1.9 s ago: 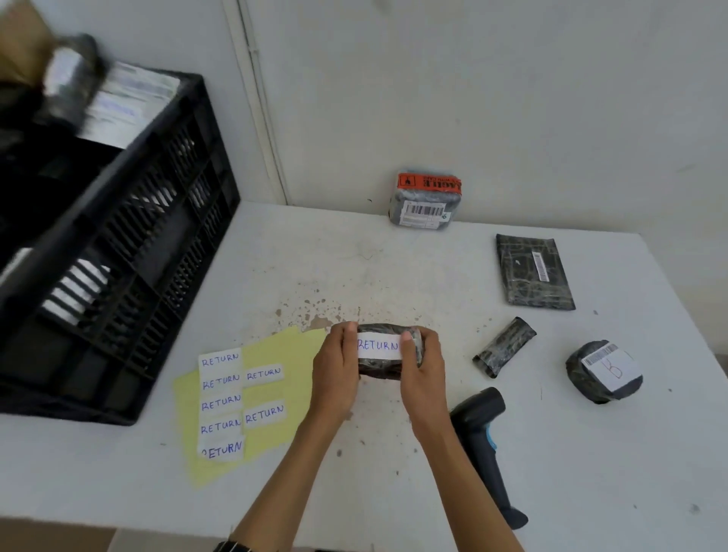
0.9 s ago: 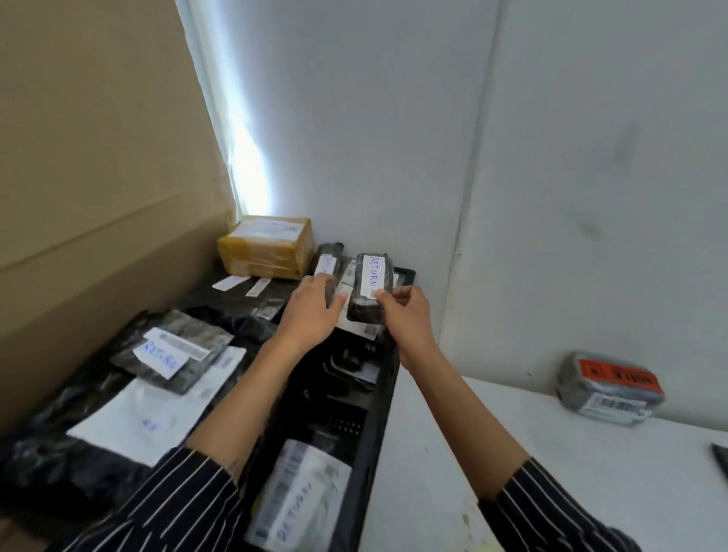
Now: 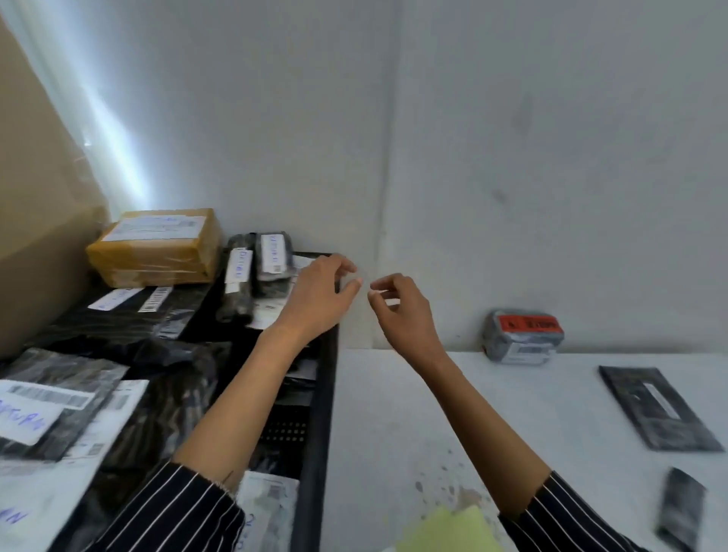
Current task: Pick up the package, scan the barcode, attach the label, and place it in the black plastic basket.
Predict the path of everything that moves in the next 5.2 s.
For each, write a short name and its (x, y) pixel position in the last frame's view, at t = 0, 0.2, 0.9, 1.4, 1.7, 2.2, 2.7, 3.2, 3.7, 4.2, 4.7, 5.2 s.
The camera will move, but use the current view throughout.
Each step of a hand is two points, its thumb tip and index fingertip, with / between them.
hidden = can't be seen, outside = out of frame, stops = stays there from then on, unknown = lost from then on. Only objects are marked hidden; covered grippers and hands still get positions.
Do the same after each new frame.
flat black rectangular package: (660, 407) (660, 407) (655, 404) (650, 407) (639, 456) (568, 510) (561, 512) (575, 500) (568, 510) (565, 542) outside (481, 502)
left hand: (360, 277)/(357, 269) (455, 324)/(455, 328) (666, 434)/(633, 421) (645, 432)/(625, 427) (610, 434)/(583, 426) (541, 537)/(529, 518) outside/(531, 541) outside/(546, 535) outside/(544, 549) outside outside outside
right hand: (371, 290)/(371, 286) (488, 356)/(484, 357) (685, 430)/(708, 420) (695, 429)/(694, 421) (707, 467)/(694, 453) outside outside outside outside outside outside/(683, 548) (533, 498)/(527, 485)

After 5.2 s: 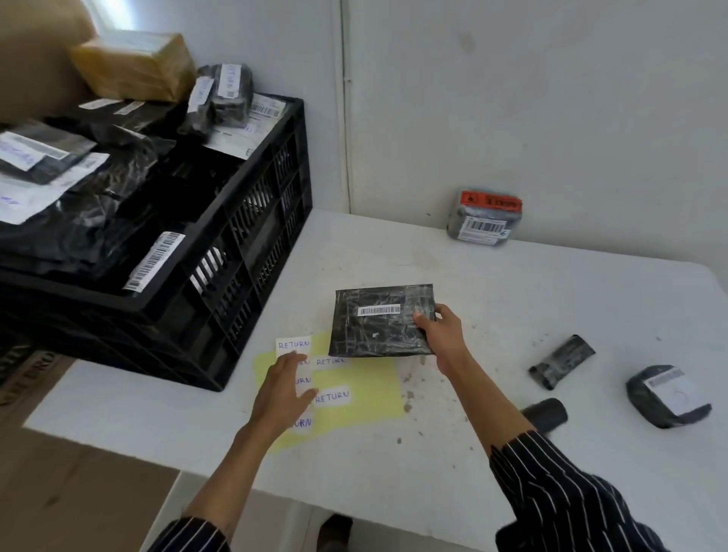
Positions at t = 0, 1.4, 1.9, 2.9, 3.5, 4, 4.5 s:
flat black rectangular package: (383, 320) (363, 303) stops
white RETURN label: (331, 362) (321, 346) (346, 332) (341, 330) (352, 298) (350, 302) (351, 304)
left hand: (317, 384)/(303, 351) (318, 383)/(301, 356) (319, 379)/(301, 360) (335, 330)/(335, 335) (346, 298)/(346, 303) (349, 313)/(339, 308) (344, 308)/(329, 302)
right hand: (417, 316)/(421, 311) (332, 342)/(330, 350) (361, 326)/(356, 332) (342, 331)/(354, 326) (358, 297)/(366, 304) (358, 298)/(370, 297) (371, 307)/(372, 293)

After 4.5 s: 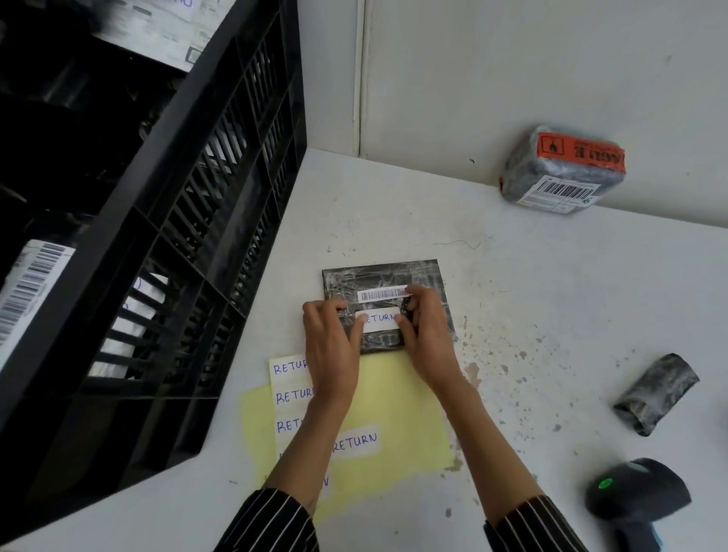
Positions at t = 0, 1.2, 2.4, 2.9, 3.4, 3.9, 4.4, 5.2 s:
flat black rectangular package: (386, 303) (383, 252) outside outside stops
slim black wrapped package: (655, 394) (655, 394) (655, 394) (655, 394) (655, 394) (653, 393) (644, 402) (564, 397)
black handheld barcode scanner: (637, 509) (637, 509) (637, 509) (637, 509) (637, 509) (637, 509) (637, 509) (632, 530)
white RETURN label: (379, 320) (418, 545) outside hidden hidden hidden hidden hidden
left hand: (363, 315)/(341, 306) (298, 353)/(195, 257) outside outside (579, 551)/outside (653, 428)/(637, 389) (651, 419)/(648, 384) (537, 384)/(534, 380)
right hand: (402, 314)/(403, 293) (533, 342)/(563, 305) outside (143, 342)/(121, 356) (665, 548)/(665, 544) (707, 420)/(680, 368) (663, 416)/(647, 388) (603, 536)/(624, 532)

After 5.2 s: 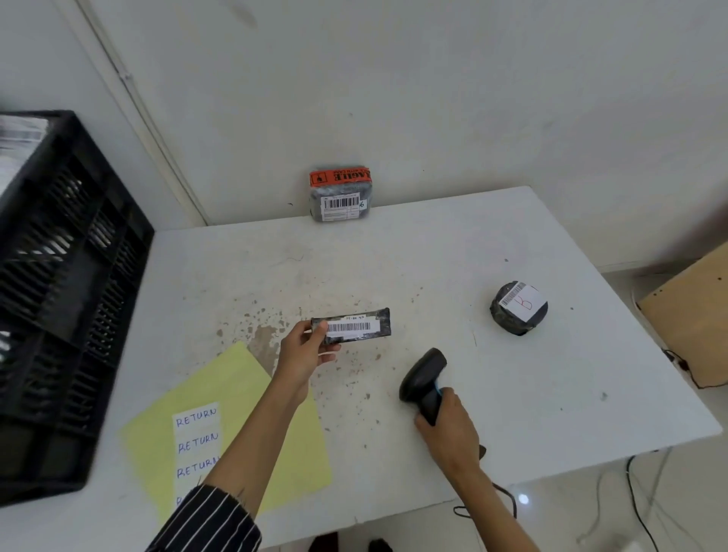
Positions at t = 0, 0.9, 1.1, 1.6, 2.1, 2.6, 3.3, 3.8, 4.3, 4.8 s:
slim black wrapped package: (351, 327) (333, 323) (333, 325) (338, 335) (365, 367) stops
black handheld barcode scanner: (430, 398) (355, 403) (358, 399) (376, 393) (436, 394) (445, 402) stops
left hand: (322, 323)/(327, 323) (303, 322)/(309, 322) (303, 324)/(308, 323) (312, 332)/(316, 333) (340, 365)/(333, 366) (230, 439)/(228, 418) (218, 518)/(210, 427) (216, 509)/(202, 439) (212, 516)/(200, 439) (210, 507)/(202, 437)
right hand: (416, 412)/(432, 405) (341, 407)/(347, 404) (343, 404)/(348, 402) (357, 397)/(367, 399) (424, 407)/(443, 399) (303, 449)/(299, 444) (212, 484)/(219, 467) (231, 481)/(228, 480) (226, 493)/(207, 487) (213, 486)/(200, 486)

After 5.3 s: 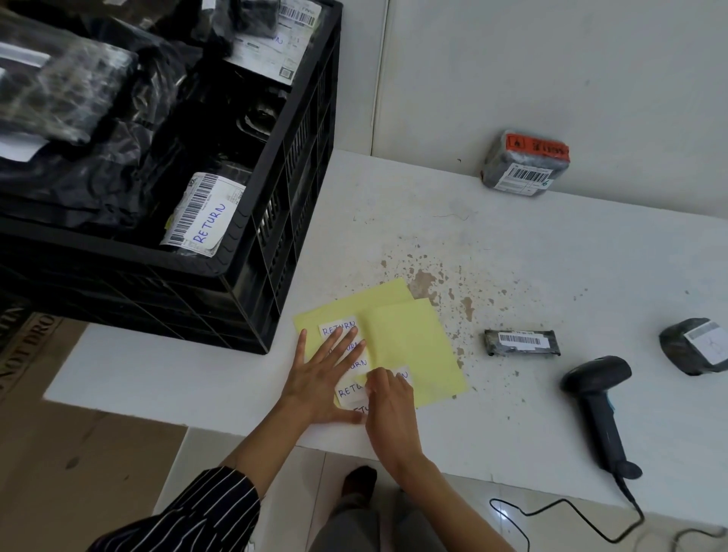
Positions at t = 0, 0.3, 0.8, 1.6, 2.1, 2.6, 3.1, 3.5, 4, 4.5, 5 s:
slim black wrapped package: (521, 343) (521, 343) (521, 343) (521, 343) (521, 343) (516, 343) (517, 342) (527, 323) (543, 310) (540, 307) (437, 232)
white RETURN label: (351, 390) (352, 388) (356, 389) (385, 398) (528, 346) (514, 343) (509, 341) (517, 321) (516, 306) (511, 296) (406, 220)
left hand: (373, 409)/(356, 348) (375, 411)/(358, 346) (375, 404)/(365, 353) (370, 409)/(374, 340) (418, 356)/(417, 320) (485, 374)/(505, 346) (492, 377)/(502, 344) (509, 328)/(516, 310) (545, 281)/(527, 287) (505, 274)/(516, 279) (394, 205)/(395, 191)
right hand: (383, 397)/(371, 395) (380, 408)/(370, 397) (390, 404)/(377, 398) (407, 394)/(403, 398) (530, 347)/(546, 348) (519, 340)/(532, 335) (536, 328)/(553, 316) (526, 335)/(528, 306) (557, 288)/(571, 290) (556, 306)/(555, 290) (480, 235)/(467, 213)

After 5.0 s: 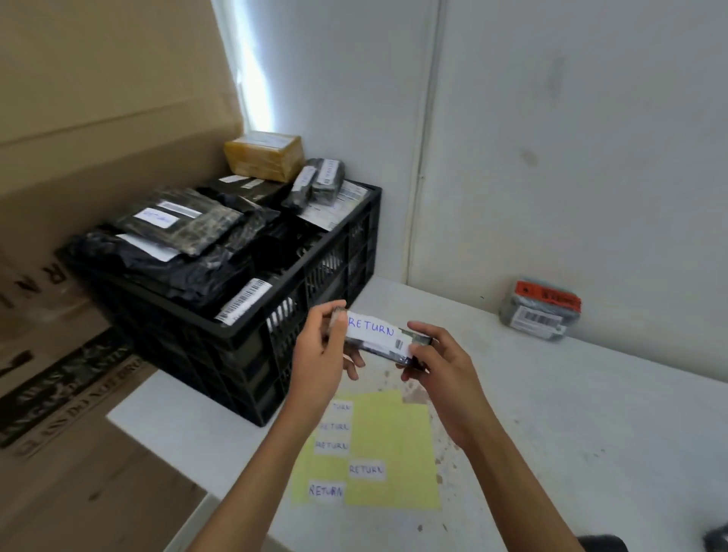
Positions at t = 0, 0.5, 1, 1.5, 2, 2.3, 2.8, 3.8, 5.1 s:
slim black wrapped package: (378, 338) (265, 255) hidden hidden hidden hidden hidden hidden hidden
round black package marked B: (718, 539) (718, 539) (718, 539) (718, 539) (718, 539) outside (713, 517) (491, 417) (493, 444)
black handheld barcode scanner: (601, 544) (601, 544) (601, 544) (601, 544) (601, 544) (601, 544) (601, 544) (538, 507) (545, 522)
white RETURN label: (371, 329) (258, 263) hidden hidden hidden hidden hidden hidden hidden
left hand: (342, 313)/(349, 305) (207, 252)/(209, 231) (210, 257)/(215, 245) (383, 312)/(389, 316) (664, 532)/(668, 528) outside (709, 524)/(690, 477) (478, 422)/(468, 404) (480, 444)/(474, 437)
right hand: (413, 347)/(405, 329) (283, 229)/(287, 222) (252, 253)/(259, 261) (430, 340)/(423, 342) outside outside (670, 516)/outside (516, 495)/(534, 515) (526, 525)/(546, 530)

